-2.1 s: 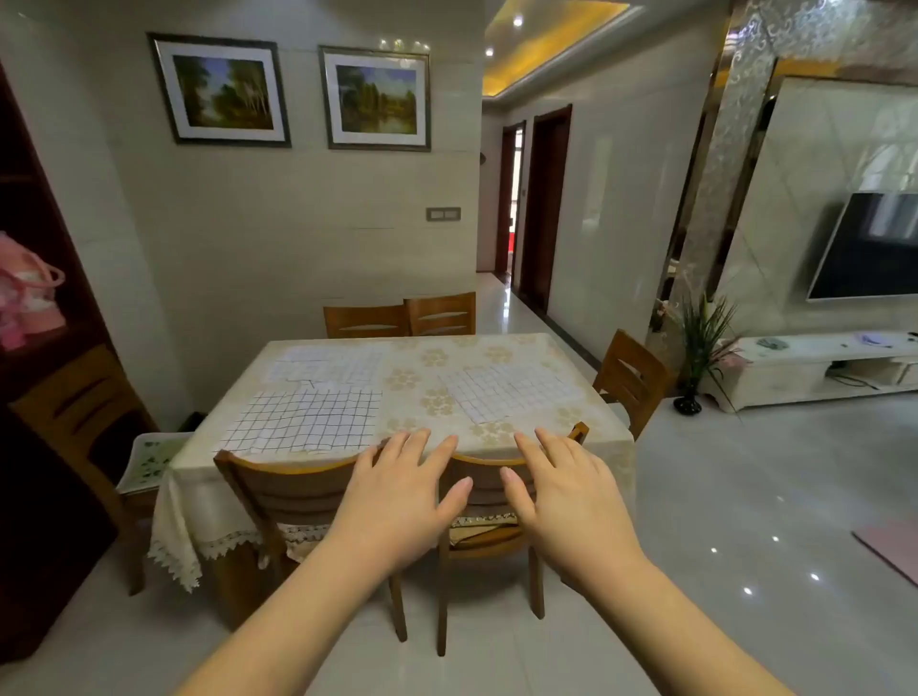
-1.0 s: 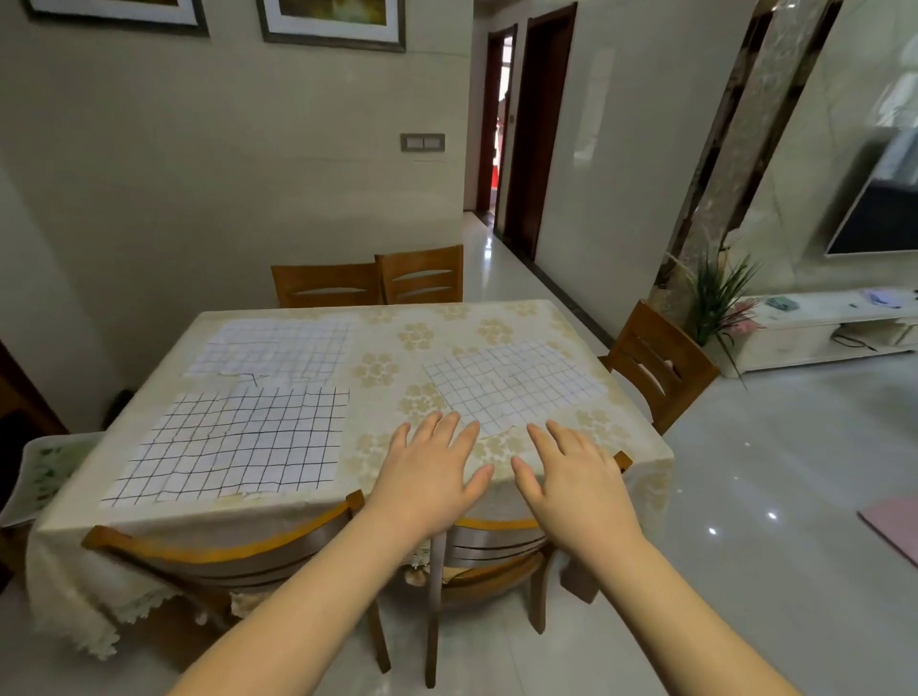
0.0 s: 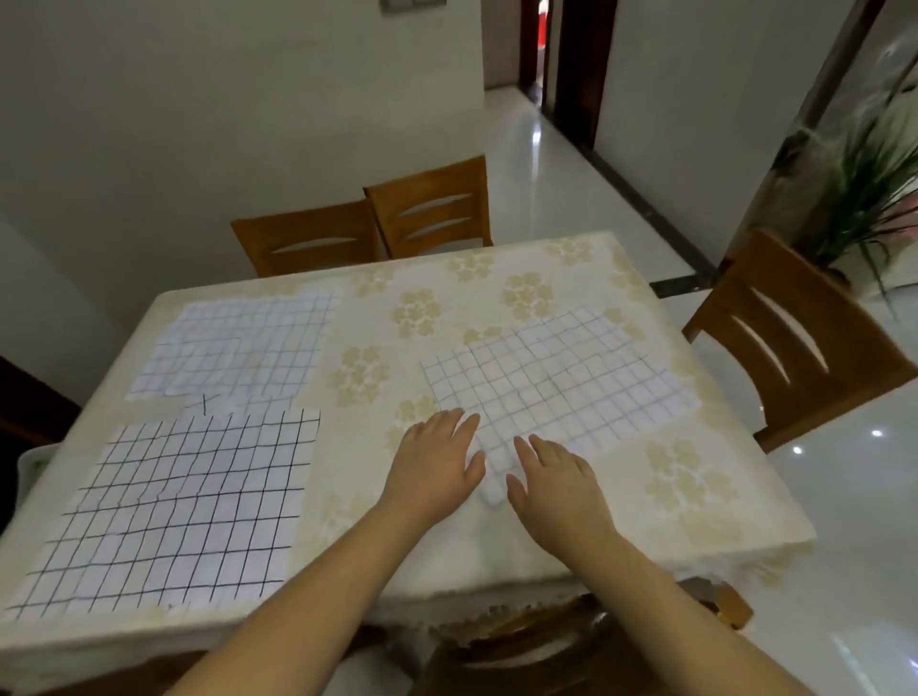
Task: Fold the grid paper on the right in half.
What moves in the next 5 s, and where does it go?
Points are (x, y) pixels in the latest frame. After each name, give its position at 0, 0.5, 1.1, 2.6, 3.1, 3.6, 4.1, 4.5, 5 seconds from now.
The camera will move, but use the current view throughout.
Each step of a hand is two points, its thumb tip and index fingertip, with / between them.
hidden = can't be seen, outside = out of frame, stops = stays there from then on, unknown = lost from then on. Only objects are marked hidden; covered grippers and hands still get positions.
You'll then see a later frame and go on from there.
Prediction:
white grid paper: (554, 389) (554, 389) (542, 399) (430, 505) (463, 486) (459, 492) (461, 493) (460, 489) (460, 479)
left hand: (481, 446)/(476, 406) (448, 467)/(447, 437) (405, 482)/(415, 451) (317, 503)/(307, 499) (383, 405)/(381, 406) (394, 396)/(397, 394) (390, 393)/(384, 394) (355, 430)/(361, 444) (348, 473)/(349, 479)
right hand: (507, 470)/(519, 432) (465, 498)/(470, 466) (457, 506)/(474, 482) (475, 554)/(470, 530) (541, 481)/(542, 486) (555, 461)/(554, 466) (554, 455)/(553, 456) (515, 476)/(537, 459) (429, 535)/(465, 509)

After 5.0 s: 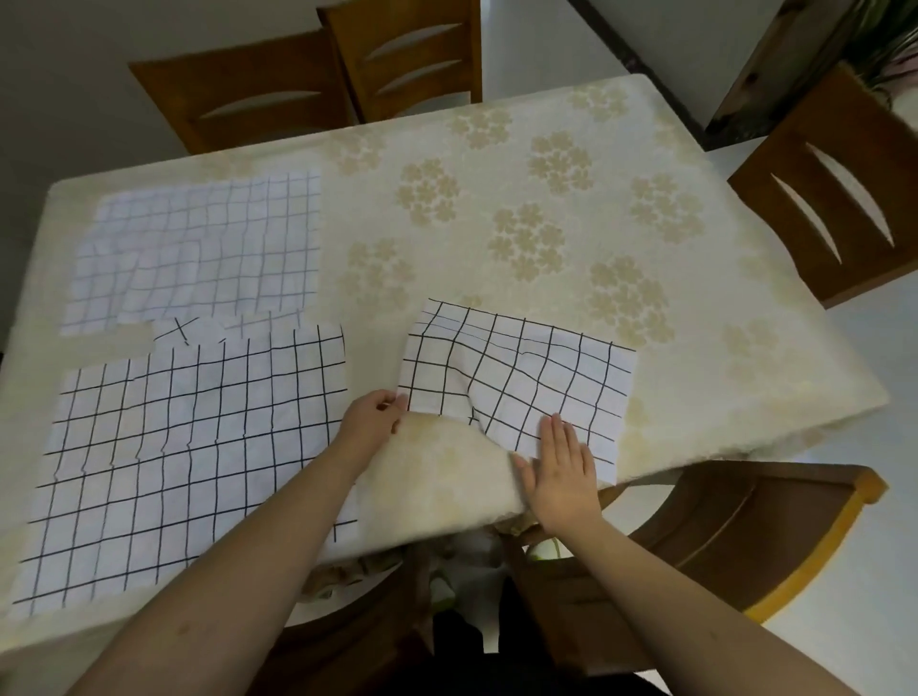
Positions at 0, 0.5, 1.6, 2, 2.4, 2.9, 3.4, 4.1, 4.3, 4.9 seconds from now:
white grid paper: (516, 385) (502, 394) (499, 383) (500, 384) (501, 385) (495, 381) (498, 375) (543, 402) (538, 411) (538, 414)
left hand: (405, 395)/(405, 402) (383, 424)/(381, 424) (384, 401)/(392, 404) (476, 437)/(467, 436) (452, 425)/(454, 430) (422, 381)/(428, 394) (412, 345)/(415, 352) (483, 442)/(500, 431) (500, 464)/(515, 452) (475, 446)/(468, 399)
right hand: (521, 452)/(547, 417) (528, 470)/(554, 429) (526, 433)/(532, 405) (502, 406)/(499, 375) (527, 382)/(525, 354) (519, 400)/(513, 377) (516, 415)/(510, 378) (608, 389)/(582, 389) (622, 405)/(594, 406) (596, 418)/(609, 395)

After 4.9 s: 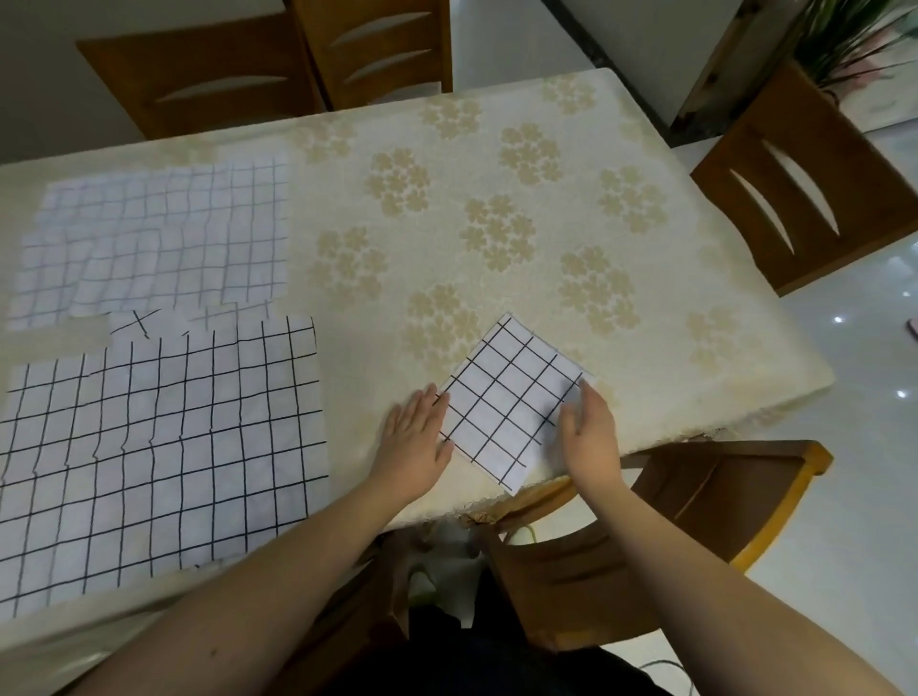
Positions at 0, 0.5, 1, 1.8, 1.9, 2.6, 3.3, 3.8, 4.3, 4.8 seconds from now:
white grid paper: (511, 400) (517, 391) (513, 396) (513, 401) (511, 403) (477, 422) (484, 419) (483, 423) stops
left hand: (450, 434)/(442, 388) (465, 439)/(443, 395) (466, 452)/(444, 399) (468, 451)/(445, 394) (469, 450)/(446, 394) (455, 440)/(427, 381) (425, 399)/(424, 381) (422, 406)/(428, 388) (421, 403)/(425, 388) (436, 400)/(424, 393)
right hand: (567, 403)/(579, 380) (467, 423)/(461, 398) (513, 363)/(516, 330) (524, 346)/(537, 339) (525, 349)/(529, 337) (458, 416)/(456, 410) (454, 439)/(445, 432) (447, 414)/(456, 377) (519, 440)/(525, 413) (530, 435)/(542, 431)

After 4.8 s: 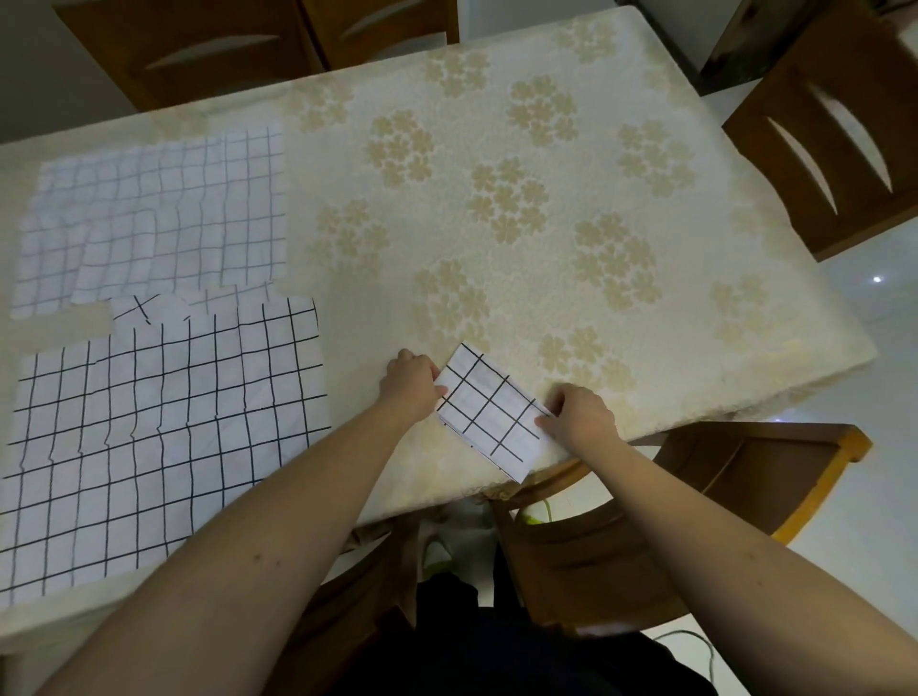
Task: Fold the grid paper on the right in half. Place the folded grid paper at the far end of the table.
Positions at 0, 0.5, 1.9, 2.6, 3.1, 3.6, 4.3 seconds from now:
white grid paper: (492, 410) (504, 415) outside outside outside outside outside
left hand: (443, 383)/(431, 375) (448, 414)/(456, 394) outside outside outside outside outside
right hand: (541, 417)/(553, 414) (556, 382)/(551, 399) outside outside outside outside outside

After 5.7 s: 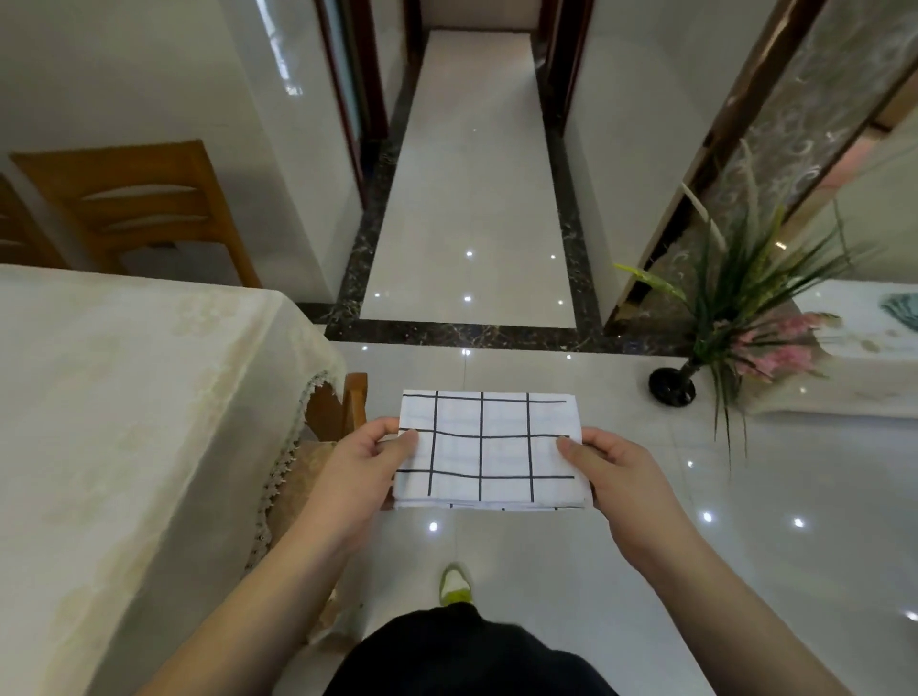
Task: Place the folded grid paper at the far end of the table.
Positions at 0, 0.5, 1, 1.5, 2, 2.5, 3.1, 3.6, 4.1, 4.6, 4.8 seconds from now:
white grid paper: (489, 449) (434, 320) (420, 245) (382, 201) (288, 230) (239, 270) (215, 326) (206, 335) stops
left hand: (414, 430)/(428, 425) (366, 311)/(378, 310) (366, 247)/(372, 254) (338, 210)/(345, 215) (243, 246)/(252, 253) (199, 296)/(208, 293) (181, 351)/(180, 361) (168, 366)/(159, 382) (195, 348)/(167, 353) (205, 355)/(154, 379) (185, 343)/(145, 374)
right hand: (563, 443)/(549, 436) (495, 307)/(482, 308) (465, 223)/(455, 223) (417, 175)/(407, 179) (315, 200)/(308, 206) (259, 235)/(256, 242) (230, 292)/(229, 294) (208, 290)/(207, 290) (197, 338)/(193, 342) (207, 310)/(187, 307) (191, 300)/(176, 300)

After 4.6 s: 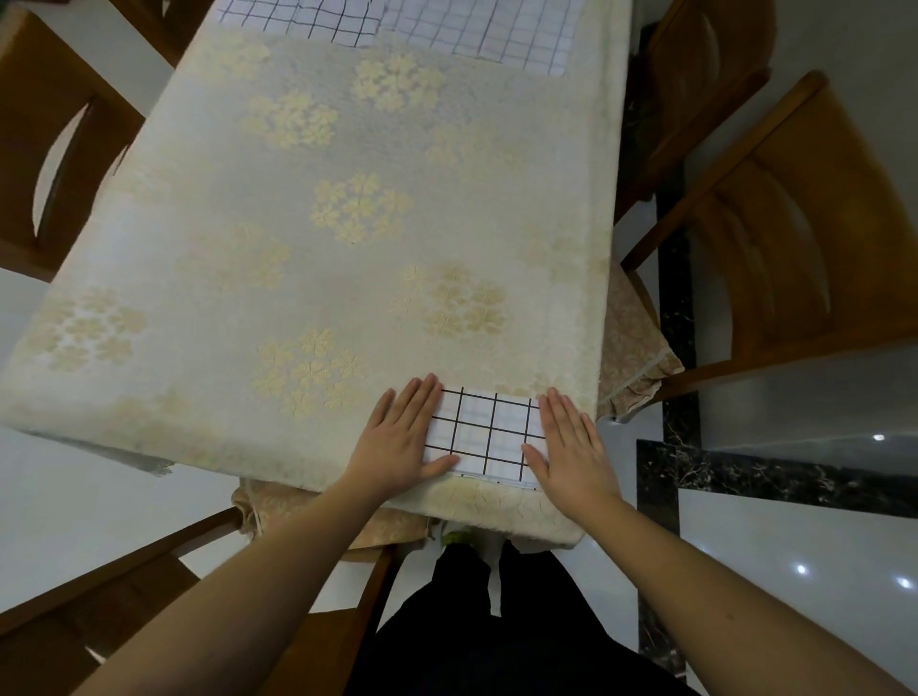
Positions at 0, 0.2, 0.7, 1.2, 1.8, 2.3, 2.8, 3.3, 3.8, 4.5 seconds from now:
left hand: (456, 451)/(431, 387) (458, 435)/(433, 380) (440, 493)/(421, 447) outside outside outside outside outside outside outside
right hand: (527, 442)/(546, 396) (532, 426)/(549, 386) (501, 509)/(507, 467) outside/(432, 673) outside outside outside outside outside outside

